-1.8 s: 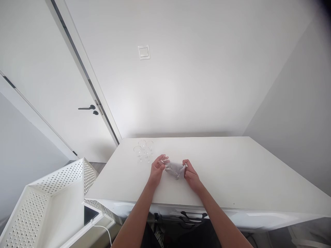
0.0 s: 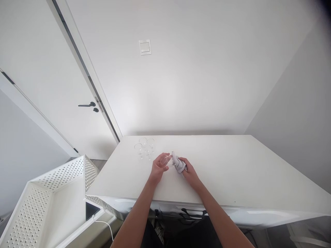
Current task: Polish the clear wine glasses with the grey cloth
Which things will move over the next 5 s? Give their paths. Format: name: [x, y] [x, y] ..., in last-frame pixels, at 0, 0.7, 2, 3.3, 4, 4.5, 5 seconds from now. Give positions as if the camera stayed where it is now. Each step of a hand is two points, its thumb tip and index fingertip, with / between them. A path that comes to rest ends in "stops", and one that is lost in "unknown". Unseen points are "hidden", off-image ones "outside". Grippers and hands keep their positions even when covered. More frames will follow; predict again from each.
grey cloth: [178, 164] hidden [218, 161] [191, 173] [197, 188] [199, 174] [188, 171]
clear wine glass: [168, 161] [169, 161] [223, 147] stops
clear wine glass: [149, 152] [149, 152] [149, 152] [151, 153] [163, 157] [164, 159] [167, 164]
left hand: [169, 167]/[167, 155] [167, 163]/[164, 153] [164, 158]/[167, 163] [155, 159]/[148, 154] [163, 163]/[159, 154] [164, 163]/[160, 155] [171, 168]/[168, 158]

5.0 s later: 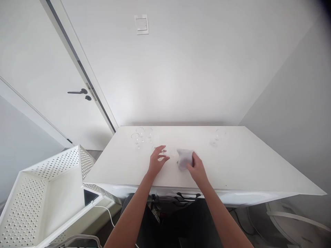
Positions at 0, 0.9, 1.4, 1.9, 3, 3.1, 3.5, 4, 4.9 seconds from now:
grey cloth: [185, 159] [176, 151] [177, 153] [176, 153] [176, 157] [176, 158] [177, 155] [177, 154] [179, 153]
left hand: [169, 157]/[166, 147] [167, 155]/[167, 151] [161, 151]/[161, 150] [159, 149]/[158, 154] [160, 150]/[158, 155] [159, 149]/[157, 155] [161, 151]/[158, 155] stops
right hand: [187, 164]/[187, 158] [177, 151]/[177, 144] [177, 156]/[175, 146] [178, 161]/[177, 144] [179, 161]/[175, 146] [179, 162]/[174, 149] [179, 160]/[176, 144] [179, 159]/[176, 145] [180, 156]/[178, 146]

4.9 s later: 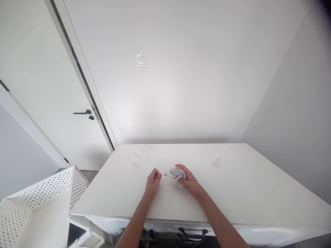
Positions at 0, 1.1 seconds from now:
grey cloth: [178, 176] [183, 170]
right hand: [179, 179]/[177, 167] [184, 172]/[184, 164]

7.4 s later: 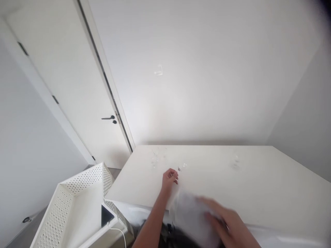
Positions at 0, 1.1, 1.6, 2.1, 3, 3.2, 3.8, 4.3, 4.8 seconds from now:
grey cloth: hidden [194, 171] [195, 168] [185, 172] [187, 170] [182, 168] [178, 177] [177, 185] [178, 185]
clear wine glass: [182, 167] [185, 172] [182, 169] [184, 173] [184, 172] [182, 172] [178, 171] stops
left hand: [179, 173]/[177, 177] [180, 174]/[178, 180] [179, 175]/[183, 180] [180, 175]/[182, 185] [182, 176]/[182, 182] [181, 174]/[182, 180] [179, 175]/[175, 177] [175, 171]/[174, 166] [176, 171]/[173, 164]

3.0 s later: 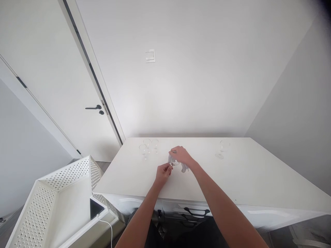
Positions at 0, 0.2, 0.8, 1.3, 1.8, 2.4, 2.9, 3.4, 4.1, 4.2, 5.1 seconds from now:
grey cloth: [177, 161] [173, 158] [168, 168] [168, 174] [168, 174] [173, 165] [176, 170] [176, 169] [174, 168] [171, 170] hidden
clear wine glass: [174, 162] [172, 162] [169, 162] [166, 164] [166, 163] [166, 162] [166, 163] [166, 163] [166, 163] [163, 163] [170, 163]
left hand: [172, 166]/[172, 171] [171, 165]/[172, 170] [170, 165]/[166, 168] [166, 162]/[164, 157] [166, 162]/[163, 155] [167, 164]/[160, 157] [168, 165]/[161, 157] [169, 165]/[162, 158] [167, 163]/[161, 157] [164, 161]/[159, 156] [174, 168]/[167, 154]
right hand: [170, 153]/[174, 158] [178, 147]/[176, 153] [171, 163]/[171, 163] [167, 172]/[169, 173] [171, 170]/[173, 171] [174, 164]/[172, 163] [175, 165]/[176, 166] unknown

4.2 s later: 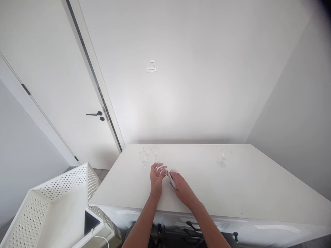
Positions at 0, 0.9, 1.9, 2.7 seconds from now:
grey cloth: [172, 179] hidden [236, 201] [213, 187]
clear wine glass: [164, 172] [171, 172] [233, 165] [233, 164]
left hand: [165, 169]/[160, 164] [175, 177]/[168, 162] [167, 169]/[169, 171] [172, 172]/[173, 171]
right hand: [175, 184]/[168, 174] [179, 196]/[170, 184] [233, 189]/[227, 174] [215, 180]/[214, 182]

